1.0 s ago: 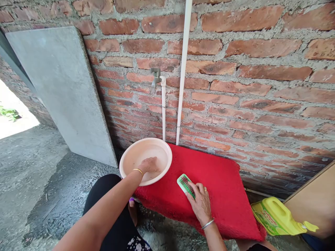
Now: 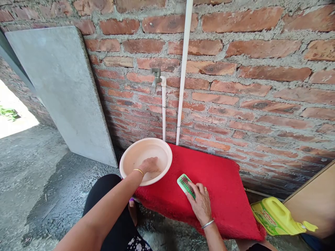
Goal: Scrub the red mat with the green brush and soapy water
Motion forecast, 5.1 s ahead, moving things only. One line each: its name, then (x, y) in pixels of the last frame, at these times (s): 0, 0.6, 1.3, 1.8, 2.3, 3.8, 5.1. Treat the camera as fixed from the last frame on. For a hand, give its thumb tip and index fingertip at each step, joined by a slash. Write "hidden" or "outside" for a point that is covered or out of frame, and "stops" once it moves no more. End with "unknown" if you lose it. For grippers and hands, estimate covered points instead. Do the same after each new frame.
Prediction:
green scrub brush: (186, 185) (186, 186) (202, 184) (192, 179) (180, 185) (186, 184) (188, 169)
right hand: (188, 191)/(188, 183) (188, 191)/(188, 183) (203, 187)/(205, 181) (192, 183)/(194, 177) (182, 191)/(181, 183) (187, 188)/(188, 180) (188, 173)/(191, 167)

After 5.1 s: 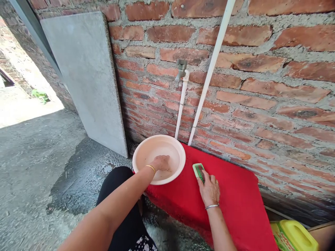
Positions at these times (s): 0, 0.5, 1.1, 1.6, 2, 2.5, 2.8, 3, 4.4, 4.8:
green scrub brush: (200, 174) (202, 186) (209, 172) (201, 185) (188, 173) (216, 175) (219, 186) (212, 186) (209, 192) (214, 193)
right hand: (200, 178)/(203, 172) (204, 191)/(205, 184) (208, 174)/(212, 170) (202, 189)/(203, 183) (189, 177)/(190, 170) (215, 178)/(220, 174) (220, 188)/(223, 183) (213, 191)/(216, 185) (211, 197)/(212, 189) (214, 198)/(216, 190)

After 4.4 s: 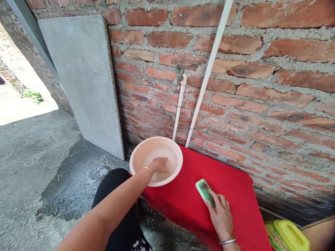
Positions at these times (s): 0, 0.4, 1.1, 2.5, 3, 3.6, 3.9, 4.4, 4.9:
green scrub brush: (206, 193) (210, 194) (211, 190) (205, 181) (189, 187) (205, 176) (205, 184) (205, 178) (213, 192)
right hand: (208, 198)/(208, 190) (211, 199)/(212, 191) (211, 194)/(214, 188) (205, 184)/(207, 179) (191, 192)/(191, 185) (204, 178)/(207, 174) (205, 187)/(208, 181) (207, 182)/(208, 177) (213, 196)/(215, 189)

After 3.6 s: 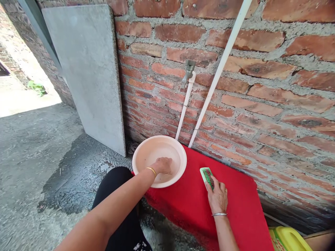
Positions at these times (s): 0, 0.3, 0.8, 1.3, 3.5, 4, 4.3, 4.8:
green scrub brush: (208, 178) (208, 187) (208, 181) (216, 195) (212, 200) (212, 199) (211, 200) (230, 203)
right hand: (208, 181)/(210, 177) (208, 190)/(211, 184) (210, 185)/(211, 180) (217, 200)/(218, 193) (212, 207)/(215, 197) (212, 206)/(215, 197) (210, 208)/(213, 199) (229, 207)/(233, 201)

